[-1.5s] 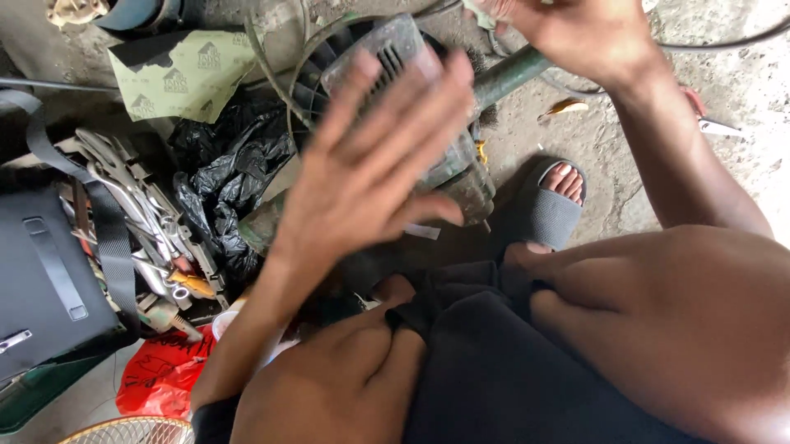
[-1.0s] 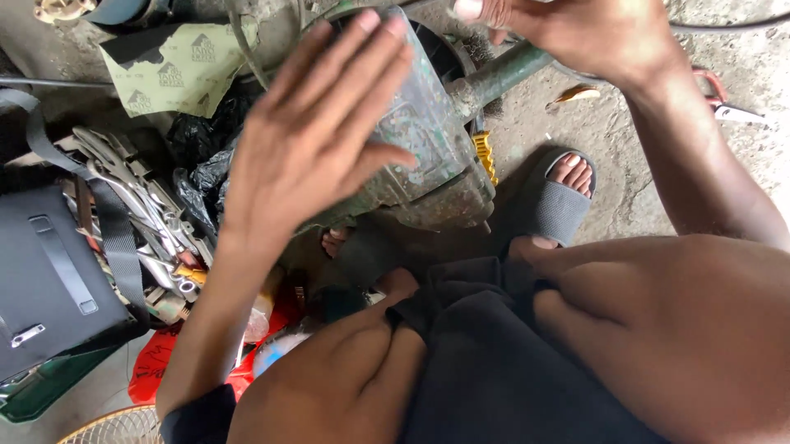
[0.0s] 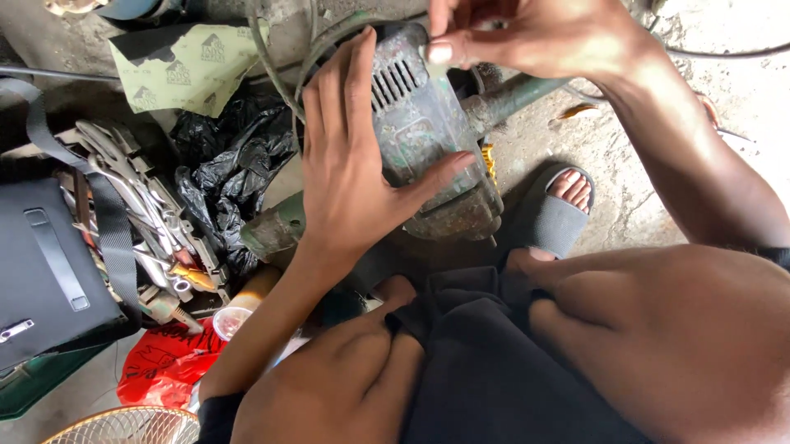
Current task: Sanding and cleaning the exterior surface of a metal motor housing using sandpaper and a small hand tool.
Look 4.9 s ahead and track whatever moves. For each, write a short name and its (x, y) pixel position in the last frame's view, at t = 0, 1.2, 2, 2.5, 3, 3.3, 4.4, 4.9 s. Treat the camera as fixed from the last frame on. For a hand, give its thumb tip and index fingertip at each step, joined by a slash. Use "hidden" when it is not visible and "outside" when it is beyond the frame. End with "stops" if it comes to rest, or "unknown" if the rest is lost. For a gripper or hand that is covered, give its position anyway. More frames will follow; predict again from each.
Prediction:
grey-green metal motor housing: (417, 138) (389, 160) (389, 160) (407, 160) (412, 158) (413, 162) (406, 154) (402, 157)
small folded sandpaper piece: (436, 62) (444, 153) (441, 107) (411, 55) (422, 61) (405, 62) (410, 44) (444, 41)
left hand: (475, 152)/(365, 38) (430, 153)/(417, 147) (428, 137)/(398, 120) (496, 138)/(358, 43) (487, 140)/(364, 51) (490, 153)/(366, 63) (481, 126)/(356, 45) (481, 125)/(358, 48)
right hand: (572, 367)/(543, 323) (556, 368)/(525, 323) (435, 118)/(448, 97) (413, 49)/(434, 40) (416, 53)/(448, 51) (413, 63)/(437, 62) (426, 43)/(436, 31) (567, 390)/(522, 343)

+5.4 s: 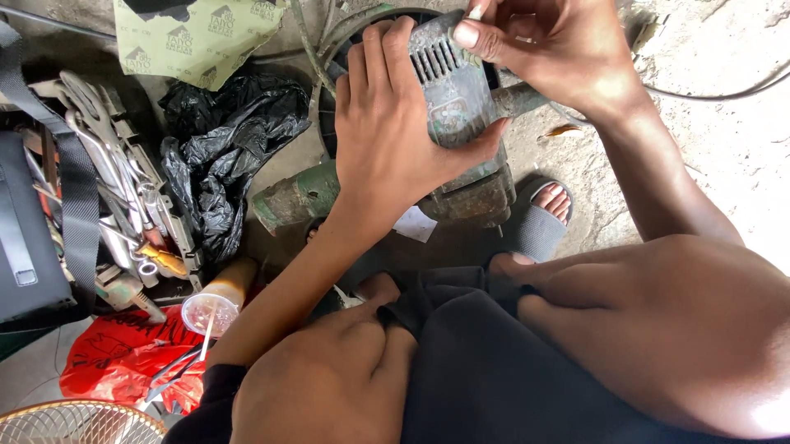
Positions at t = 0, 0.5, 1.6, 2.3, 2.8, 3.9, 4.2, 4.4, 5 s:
small folded sandpaper piece: (468, 37) (459, 38) (472, 71) (461, 56) (456, 44) (461, 51) (457, 75) (454, 109) (452, 95)
right hand: (570, 354)/(534, 321) (537, 300)/(514, 275) (479, 58)/(490, 45) (464, 34)/(487, 34) (462, 28)/(480, 28) (461, 43)/(490, 47) (459, 59)/(485, 62) (445, 87)/(490, 89) (446, 77)/(480, 83)

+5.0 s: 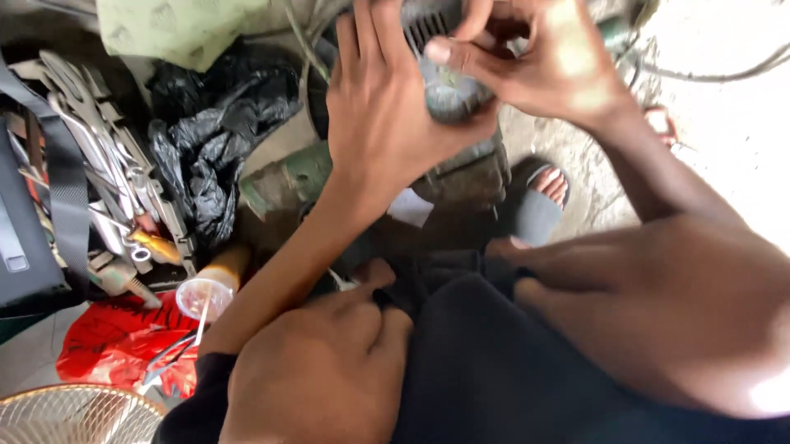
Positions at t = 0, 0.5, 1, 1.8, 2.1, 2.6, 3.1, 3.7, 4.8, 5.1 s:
small folded sandpaper piece: (444, 74) (440, 75) (447, 43) (442, 26) (451, 62) (453, 28) (443, 15) outside stops
left hand: (491, 93)/outside (491, 92)/outside (490, 84)/outside (490, 88)/outside (486, 89)/outside (488, 94)/outside (485, 84)/outside (484, 70)/outside (486, 75)/outside (489, 76)/outside
right hand: (439, 55)/(473, 62) (437, 57)/(467, 62) (439, 31)/(491, 53) (442, 4)/(471, 24) (445, 17)/(473, 29) (446, 4)/(469, 27) outside/(471, 19) outside outside outside

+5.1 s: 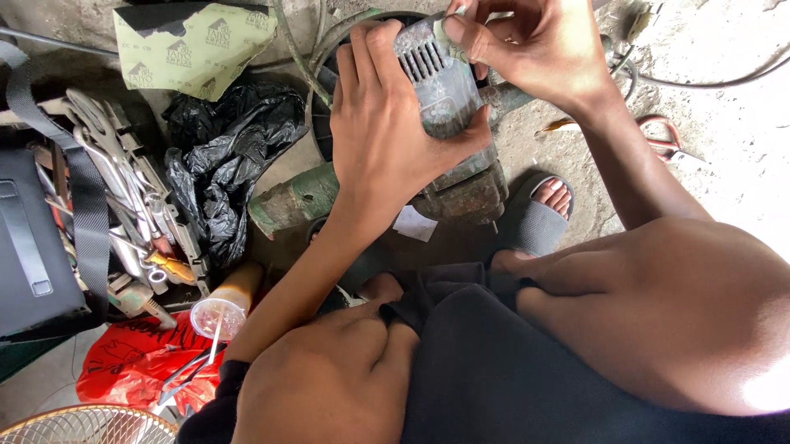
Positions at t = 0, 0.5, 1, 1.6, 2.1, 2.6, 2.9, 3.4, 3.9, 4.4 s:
small folded sandpaper piece: (449, 39) (452, 44) (454, 61) (450, 60) (436, 41) (450, 18) (468, 62) (467, 98) (468, 103) (451, 53)
left hand: (482, 105)/(398, 28) (483, 104)/(403, 30) (479, 104)/(397, 25) (480, 103)/(398, 24) (478, 98)/(397, 19) (474, 93)/(396, 23) (484, 97)/(399, 20) (515, 111)/(400, 21) (516, 133)/(395, 20) (512, 134)/(385, 21)
right hand: (456, 35)/(455, 19) (456, 40)/(464, 20) (553, 265)/(539, 240) (462, 74)/(458, 35) (448, 48)/(445, 39) (471, 18)/(468, 32) (502, 95)/(500, 83) (472, 90)/(487, 76) (457, 71)/(462, 56) (452, 43)/(465, 34)

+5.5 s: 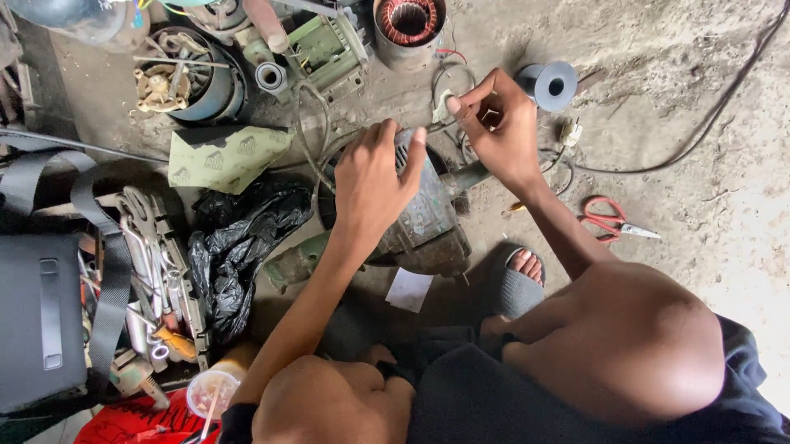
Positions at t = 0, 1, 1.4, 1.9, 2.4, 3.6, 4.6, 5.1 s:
small folded sandpaper piece: (442, 107) (446, 110) (445, 110) (442, 111) hidden (398, 160) (387, 137) (383, 150)
left hand: (405, 139)/(396, 142) (452, 179)/(406, 136) (382, 153)/(388, 127) (390, 143)/(385, 129) (405, 149)/(396, 124) (392, 161)/(375, 130) (434, 195)/(378, 138) (436, 197)/(378, 140)
right hand: (449, 107)/(469, 114) (449, 111)/(468, 111) (449, 113)/(467, 113) (447, 114)/(465, 116) (454, 118)/(462, 116) (413, 160)/(407, 151) (395, 129)/(402, 130) (388, 150)/(404, 143)

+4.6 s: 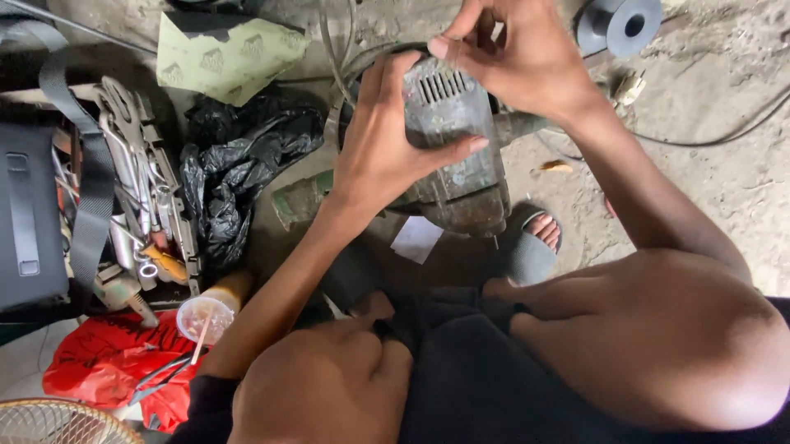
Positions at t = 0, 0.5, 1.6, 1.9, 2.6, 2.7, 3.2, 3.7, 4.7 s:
grey-green metal motor housing: (447, 150) (455, 150) (459, 147) (457, 147) (456, 142) (461, 137) (459, 139) (433, 142) (434, 139)
small folded sandpaper piece: (433, 52) (428, 70) (435, 71) (443, 76) (476, 52) (481, 45) (482, 77) (468, 101) (433, 108)
left hand: (479, 140)/(424, 52) (485, 145)/(423, 55) (490, 141)/(423, 54) (494, 143)/(424, 56) (489, 140)/(426, 52) (483, 139)/(423, 55) (451, 105)/(443, 41) (390, 212)/(333, 147) (409, 195)/(347, 158)
right hand: (446, 41)/(455, 45) (435, 72)/(459, 65) (438, 67)/(463, 68) (448, 68)/(456, 63) (474, 42)/(484, 29) (469, 44)/(477, 29) (494, 59)/(503, 45) (461, 97)/(480, 88) (444, 93)/(480, 79)

